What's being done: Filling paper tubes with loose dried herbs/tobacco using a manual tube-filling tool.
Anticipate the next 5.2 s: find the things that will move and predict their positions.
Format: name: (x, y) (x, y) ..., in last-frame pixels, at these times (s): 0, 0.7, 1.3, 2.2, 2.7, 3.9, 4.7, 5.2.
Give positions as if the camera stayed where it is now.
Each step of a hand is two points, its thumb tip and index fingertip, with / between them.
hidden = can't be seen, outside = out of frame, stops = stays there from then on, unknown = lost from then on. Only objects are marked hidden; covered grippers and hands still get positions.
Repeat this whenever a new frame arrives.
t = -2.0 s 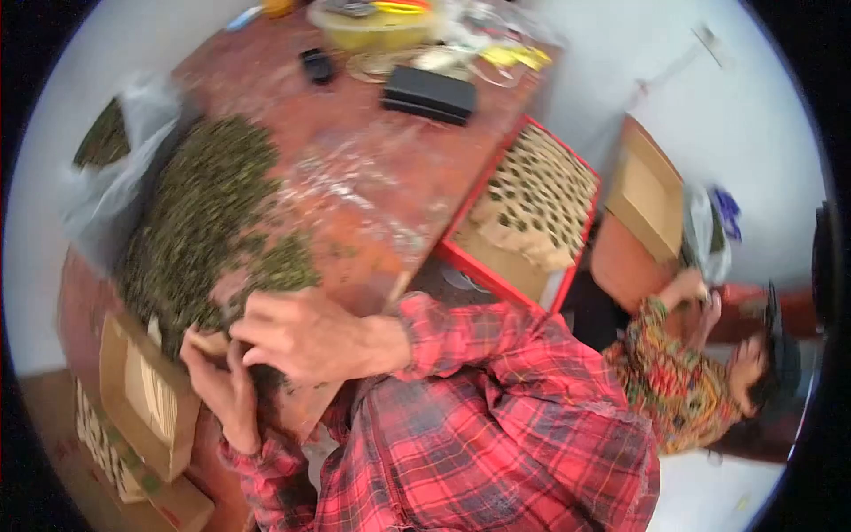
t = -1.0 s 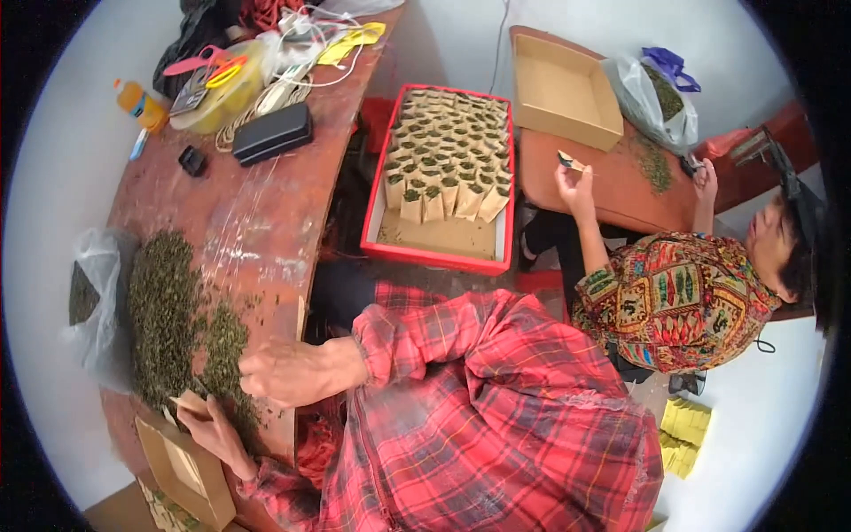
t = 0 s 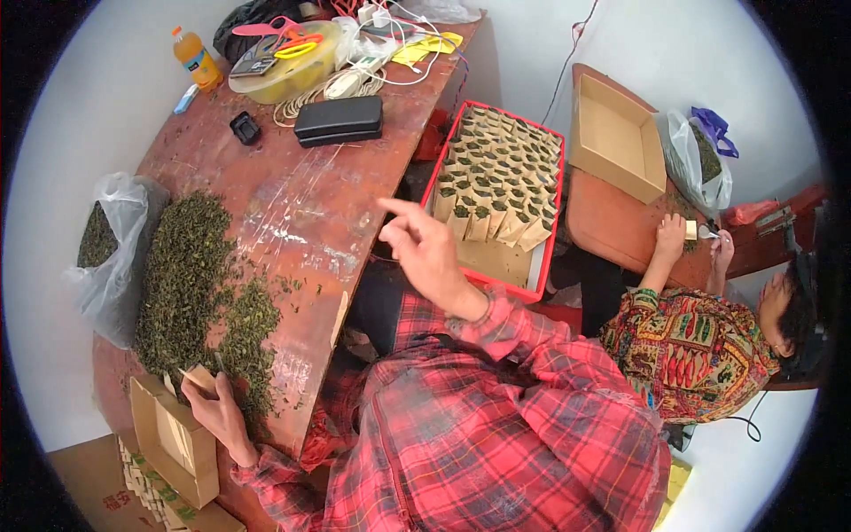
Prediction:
small kraft paper pouch: (201, 379) (210, 374) (216, 375) (214, 379) (212, 376) (214, 378) (215, 378) (222, 378)
left hand: (217, 376)/(195, 370) (224, 373)/(196, 362) (233, 381)/(212, 350) (210, 394)/(240, 360) (214, 388)/(226, 353) (225, 381)/(224, 361) (232, 378)/(214, 366) (245, 368)/(209, 358)
right hand: (385, 232)/(379, 202) (266, 412)/(261, 410) (217, 355)/(189, 346) (206, 369)/(207, 367) (208, 361)/(192, 356) (217, 365)/(199, 364) (224, 368)/(210, 370) (225, 372)/(213, 377)

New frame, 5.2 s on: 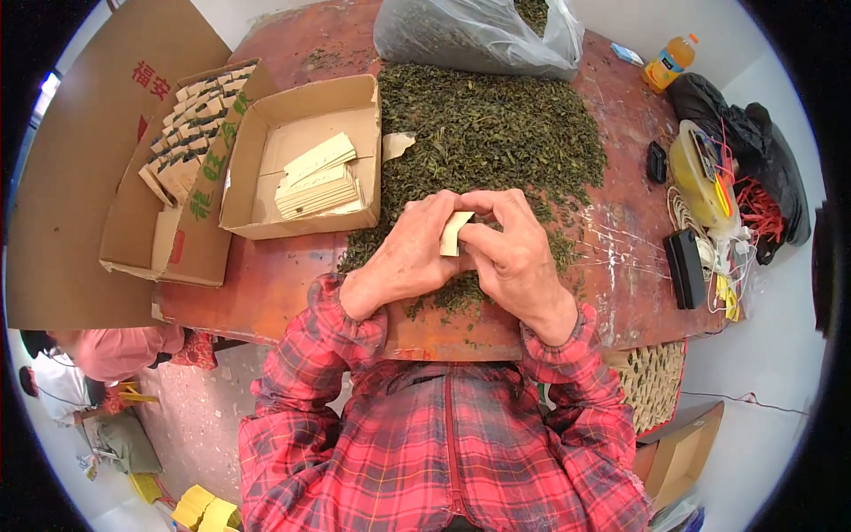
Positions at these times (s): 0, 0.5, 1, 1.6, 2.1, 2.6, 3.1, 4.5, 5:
small kraft paper pouch: (453, 233) (441, 225) (442, 224) (446, 229) (445, 224) (445, 223) (444, 224) (444, 210) (446, 206)
clear plastic spoon: (463, 264) (463, 264) (463, 264) (463, 264) (463, 264) (463, 264) (463, 264) (397, 288) (384, 293)
left hand: (468, 253)/(466, 205) (468, 252)/(450, 229) (469, 251)/(451, 226) (458, 261)/(454, 224) (455, 250)/(452, 216) (455, 247)/(450, 218) (452, 240)/(447, 209) (449, 233)/(443, 198) (452, 225)/(442, 193)
right hand: (472, 241)/(465, 230) (473, 244)/(462, 230) (473, 237)/(456, 220) (490, 237)/(469, 224) (473, 227)/(464, 215) (481, 234)/(472, 226) (455, 245)/(467, 229) (402, 310)/(409, 283) (405, 308)/(396, 292)

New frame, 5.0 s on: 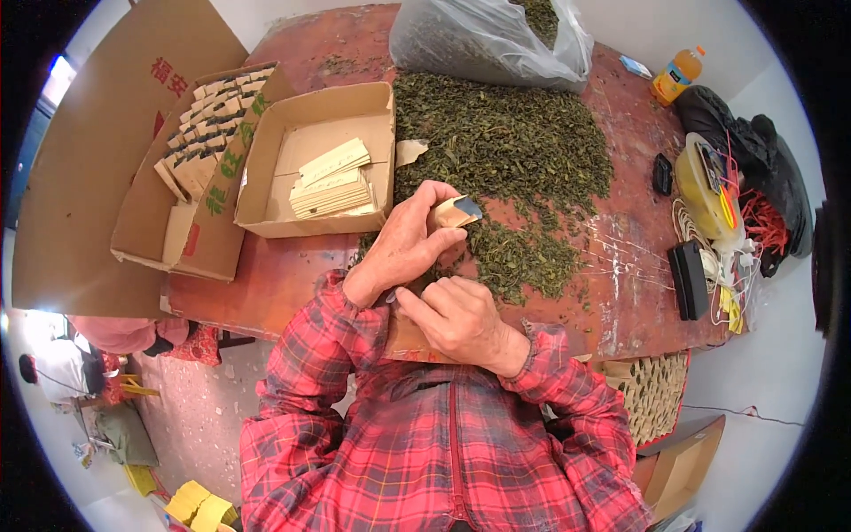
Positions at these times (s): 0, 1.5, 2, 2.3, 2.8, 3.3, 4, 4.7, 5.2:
clear plastic spoon: (392, 295) (487, 230) (502, 229) (496, 220) (482, 204) (492, 191) (518, 194) (513, 186) (498, 184)
left hand: (460, 232)/(451, 200) (451, 223)/(441, 193) (451, 224)/(440, 194) (454, 225)/(445, 198) (460, 231)/(451, 205) (467, 232)/(457, 203) (474, 226)/(465, 197) (476, 225)/(466, 192) (476, 221)/(468, 189)
right hand: (412, 310)/(404, 294) (511, 223)/(512, 218) (524, 225)/(524, 221) (516, 223)/(524, 225) (495, 208)/(498, 207) (506, 196)/(505, 193) (549, 200)/(545, 193) (545, 200)/(535, 190) (535, 219)/(516, 198)

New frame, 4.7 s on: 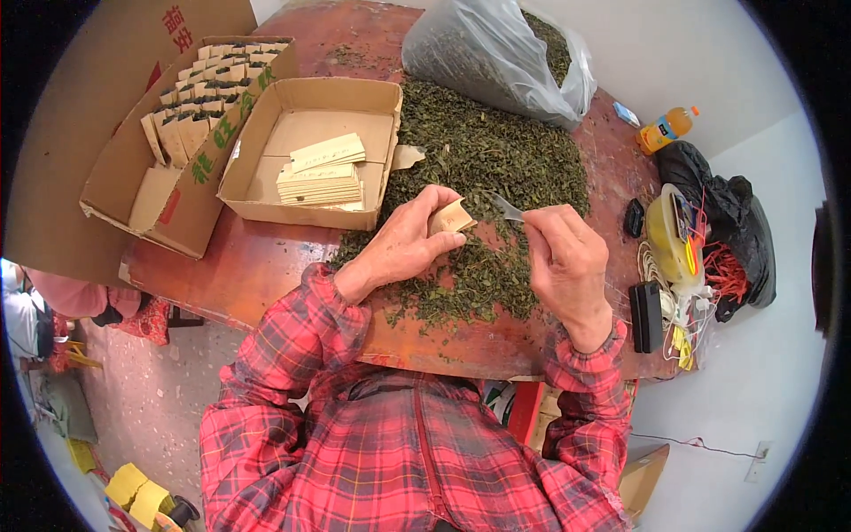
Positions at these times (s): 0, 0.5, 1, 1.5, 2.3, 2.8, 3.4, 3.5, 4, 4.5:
clear plastic spoon: (507, 209) (493, 204) (490, 205) (517, 243) (485, 199) (509, 202) (507, 215) (504, 215) (488, 205) (480, 211)
right hand: (534, 227)/(529, 217) (522, 242)/(510, 220) (523, 244)/(512, 219) (542, 248)/(542, 246) (501, 207)/(500, 202) (532, 217)/(530, 209) (532, 229)/(530, 223) (530, 229)/(526, 223) (521, 222)/(513, 204) (503, 234)/(501, 215)

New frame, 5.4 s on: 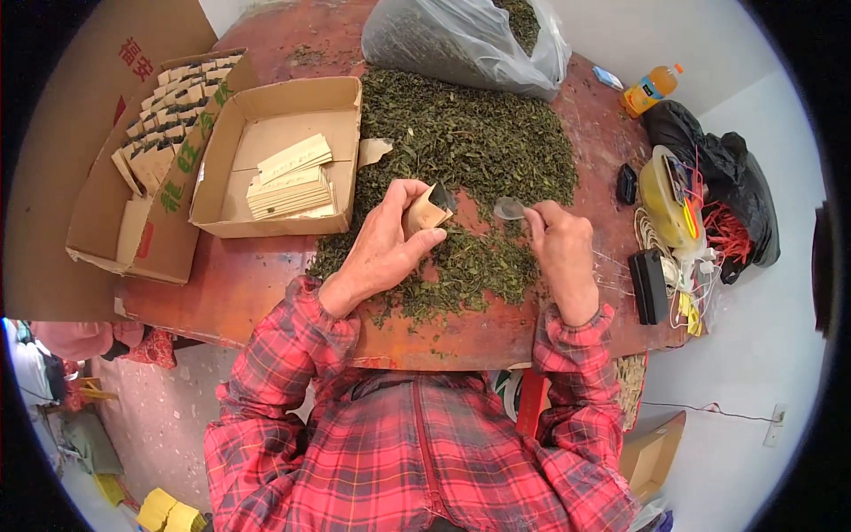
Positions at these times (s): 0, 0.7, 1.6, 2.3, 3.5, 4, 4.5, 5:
clear plastic spoon: (512, 209) (479, 182) (493, 189) (469, 200) (450, 195) (447, 203) (439, 211) (434, 212)
right hand: (528, 210)/(535, 214) (493, 180)/(491, 182) (519, 193)/(512, 190) (487, 213)/(489, 201) (478, 223)/(470, 205) (475, 226)/(469, 210) (459, 240)/(445, 222) (462, 239)/(446, 216)

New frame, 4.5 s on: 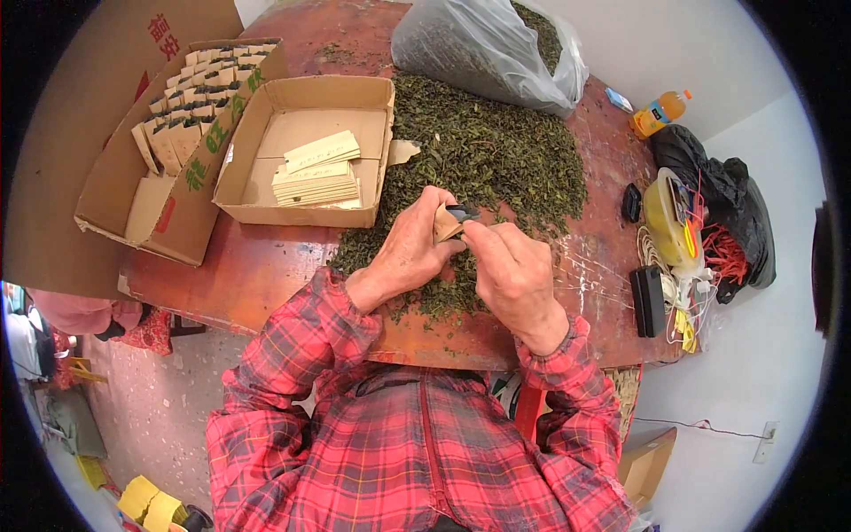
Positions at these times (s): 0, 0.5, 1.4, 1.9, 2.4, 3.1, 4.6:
clear plastic spoon: (463, 214) (459, 214) (496, 225) (478, 217) (490, 220) (476, 188) (503, 212)
right hand: (479, 243)/(469, 224) (482, 242)/(470, 218) (520, 221)/(521, 221) (487, 230)/(491, 221) (510, 228)/(512, 226) (491, 193)/(490, 189) (528, 225)/(528, 221)

